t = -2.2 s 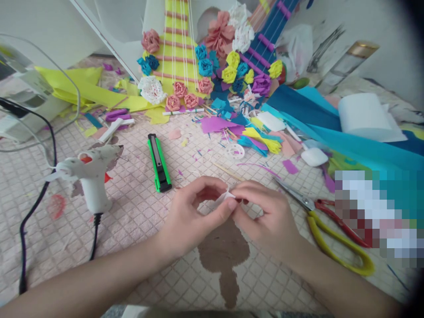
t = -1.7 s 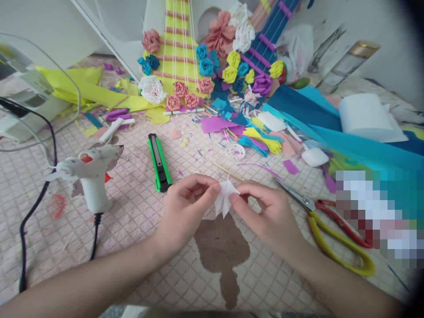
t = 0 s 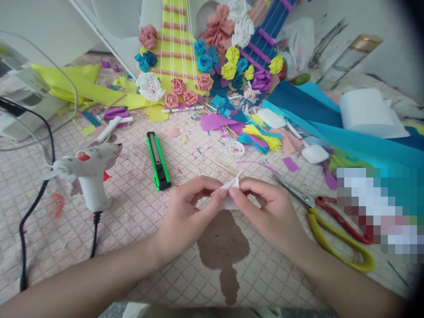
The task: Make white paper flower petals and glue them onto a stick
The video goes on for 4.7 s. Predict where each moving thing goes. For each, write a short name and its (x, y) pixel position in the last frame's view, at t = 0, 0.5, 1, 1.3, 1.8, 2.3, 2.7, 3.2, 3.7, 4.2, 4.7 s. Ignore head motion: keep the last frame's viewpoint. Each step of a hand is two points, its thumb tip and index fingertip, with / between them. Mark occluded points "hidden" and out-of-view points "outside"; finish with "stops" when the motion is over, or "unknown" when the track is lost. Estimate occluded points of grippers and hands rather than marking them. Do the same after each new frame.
left hand: (226, 194)/(230, 197) (221, 185)/(221, 192) (221, 186)/(222, 191) (223, 189)/(226, 192) (225, 193)/(229, 196) (222, 191)/(223, 195) (224, 190)/(224, 195) (221, 187)/(221, 192) (217, 186)/(216, 194) (227, 199)/(231, 204) (227, 191)/(226, 197)
right hand: (231, 191)/(234, 206) (233, 189)/(234, 203) (231, 191)/(235, 205) (227, 202)/(235, 207) (231, 191)/(228, 199) (231, 192)/(234, 201) (233, 199)/(232, 202) (235, 192)/(237, 200) (237, 192)/(240, 199) (232, 194)/(237, 201) (233, 193)/(232, 199)

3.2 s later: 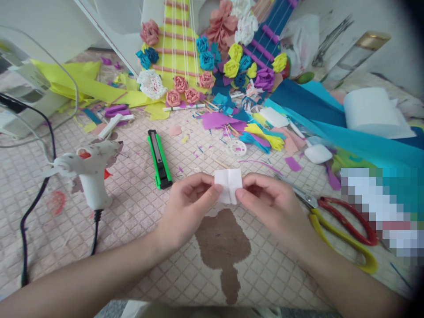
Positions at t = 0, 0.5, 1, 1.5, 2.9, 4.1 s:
white paper piece: (228, 185) (227, 187) (233, 195) (229, 196) (229, 183) (225, 180)
left hand: (223, 187)/(223, 192) (219, 185)/(218, 193) (229, 199)/(233, 203) (229, 190)/(228, 196) (208, 176)/(209, 186) (199, 175)/(197, 183)
right hand: (238, 192)/(239, 199) (239, 191)/(242, 199) (234, 193)/(239, 201) (235, 192)/(234, 199) (246, 179)/(252, 191) (252, 177)/(254, 188)

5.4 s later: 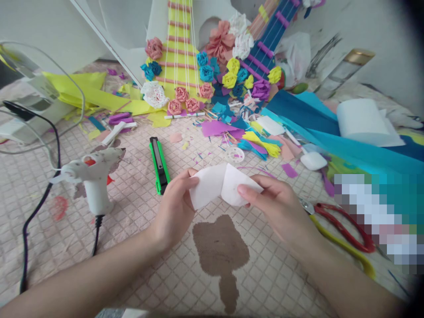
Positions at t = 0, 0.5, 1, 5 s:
white paper piece: (223, 184) (223, 182) (207, 180) (204, 196)
white paper square: hidden hidden (248, 179) (228, 212)
right hand: (238, 188)/(238, 193) (245, 181)/(239, 178) (252, 175)/(247, 176) (302, 99)/(291, 110)

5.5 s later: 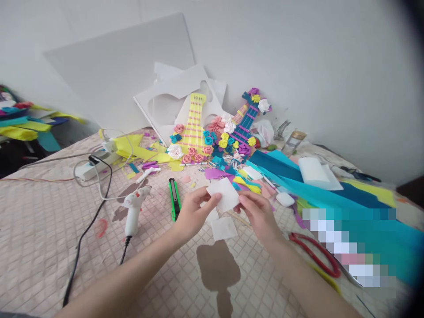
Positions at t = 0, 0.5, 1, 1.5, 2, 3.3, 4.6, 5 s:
folded white paper square: (223, 194) (221, 214) (219, 217) (223, 219) (225, 220) (222, 215) (225, 218) (224, 219)
left hand: (222, 196)/(223, 201) (222, 211)/(226, 214) (218, 214)/(218, 211) (221, 220)/(227, 216) (223, 222)/(228, 219) (220, 217)/(221, 216) (221, 221)/(226, 217) (221, 220)/(225, 217)
right hand: (238, 197)/(234, 199) (231, 210)/(228, 221) (226, 216)/(225, 221) (224, 219)/(223, 223) (225, 217)/(225, 223) (228, 213)/(226, 213) (223, 221)/(223, 225) (223, 219)/(223, 224)

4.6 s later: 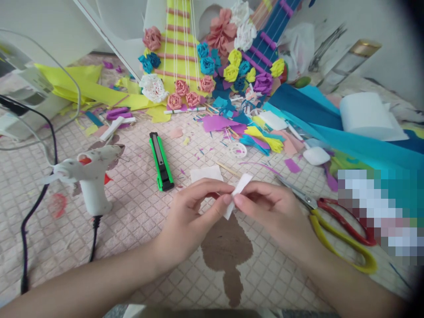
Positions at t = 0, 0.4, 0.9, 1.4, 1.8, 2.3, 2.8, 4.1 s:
right hand: (233, 197)/(233, 204) (234, 196)/(233, 201) (234, 197)/(231, 200) (229, 208)/(231, 216) (228, 210)/(227, 215) (225, 211)/(224, 218) (225, 213)/(223, 217) (226, 208)/(224, 217)

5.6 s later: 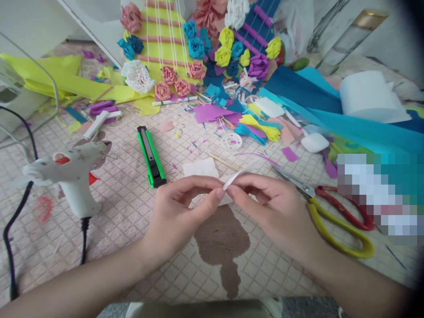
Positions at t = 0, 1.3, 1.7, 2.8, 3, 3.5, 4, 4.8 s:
left hand: (223, 192)/(226, 191) (220, 198)/(229, 193) (221, 201)/(232, 196) (221, 199)/(231, 195) (223, 199)/(231, 195) (223, 203)/(229, 193) (220, 196)/(225, 193) (225, 198)/(228, 196)
right hand: (230, 189)/(226, 195) (229, 192)/(225, 196) (228, 194)/(226, 200) (231, 190)/(226, 199) (229, 192)/(226, 200) (230, 191)/(228, 200) (227, 194)/(224, 202) (227, 198)/(226, 207)

